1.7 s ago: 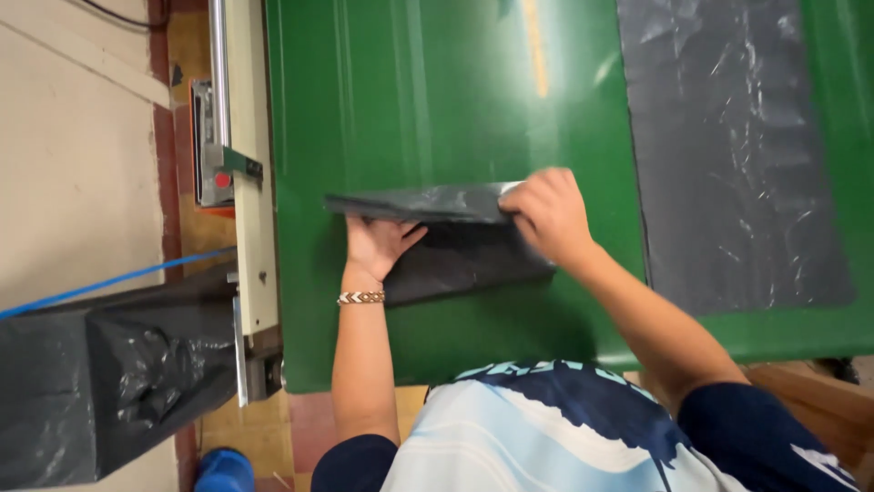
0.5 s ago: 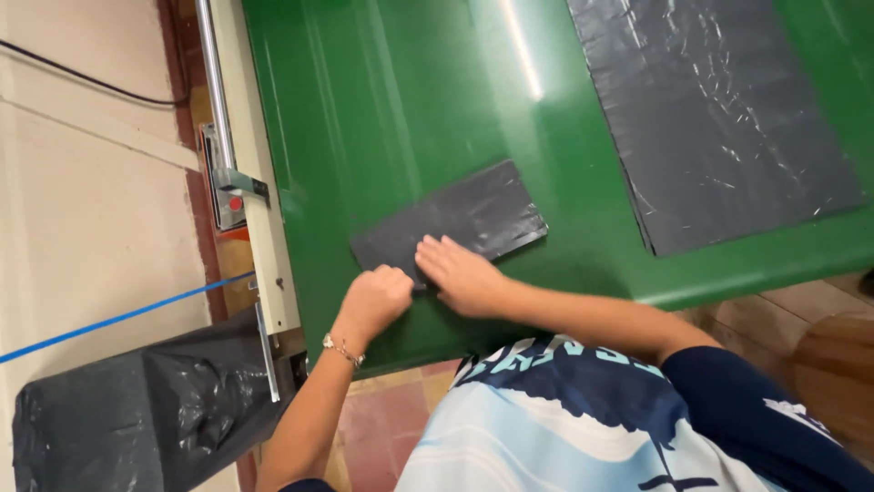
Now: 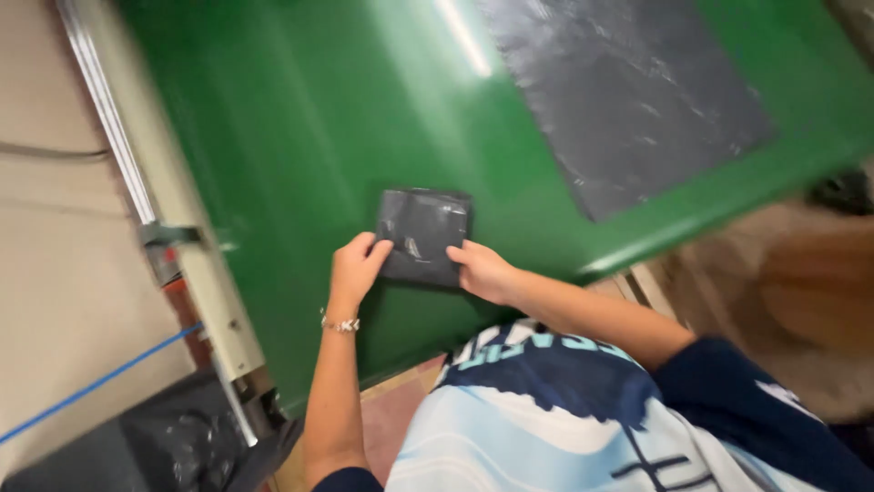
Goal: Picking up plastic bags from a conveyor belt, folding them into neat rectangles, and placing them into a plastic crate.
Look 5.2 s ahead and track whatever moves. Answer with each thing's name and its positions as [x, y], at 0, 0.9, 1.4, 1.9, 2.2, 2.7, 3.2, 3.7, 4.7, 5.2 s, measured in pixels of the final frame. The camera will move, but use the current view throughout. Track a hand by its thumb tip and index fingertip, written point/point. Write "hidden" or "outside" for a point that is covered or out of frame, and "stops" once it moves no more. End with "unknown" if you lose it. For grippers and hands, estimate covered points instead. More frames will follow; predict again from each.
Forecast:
black plastic bag: [423, 236] [403, 247] stops
black plastic bag: [621, 75] [585, 39] [600, 30] [645, 114] [620, 146] [618, 156] [648, 114] [683, 107] [706, 131] [709, 135]
left hand: [385, 241]/[379, 251] [655, 226]/[617, 172] [611, 191]/[604, 170] [588, 149]/[586, 141] [556, 76]/[532, 78] [551, 92]/[536, 52] [582, 81]/[585, 46] [662, 87]/[661, 65] [702, 205]/[680, 201] [620, 119]/[599, 93]
right hand: [447, 248]/[437, 243] [718, 116]/[740, 107] [756, 60]/[767, 27] [782, 111]/[757, 94] [705, 61]/[712, 64] [670, 64]/[674, 41] [742, 39]/[742, 28] [783, 58]/[785, 52] [688, 203]/[676, 179] [752, 153]/[744, 151]

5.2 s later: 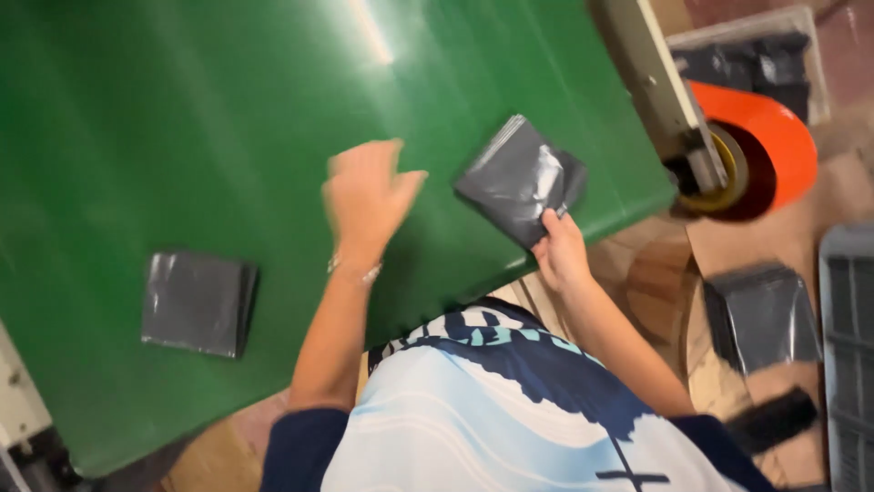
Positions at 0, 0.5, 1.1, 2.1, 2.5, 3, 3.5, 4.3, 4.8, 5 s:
black plastic bag: [198, 303] [248, 382] [302, 332] [305, 257] [309, 260] [327, 259] [408, 361] [775, 311] [773, 311] [777, 318]
black plastic bag: [522, 179] [550, 241] [612, 291] [310, 243] [317, 248] [333, 251] [409, 353] [775, 308] [773, 311] [777, 318]
left hand: [403, 180]/[379, 154] [229, 348]/[199, 353] [282, 332]/[266, 339] [269, 252]/[255, 240] [263, 258]/[259, 250] [304, 246]/[277, 236] [403, 367]/[387, 356] [581, 363]/[579, 348] [453, 308]/[439, 282] [429, 296]/[429, 270]
right hand: [546, 205]/[542, 202] [576, 246]/[581, 263] [618, 314]/[626, 321] [340, 245]/[345, 247] [350, 257]/[363, 242] [350, 278]/[362, 249] [438, 358]/[426, 327] [803, 334]/[852, 353] [745, 285]/[800, 272] [730, 263]/[778, 258]

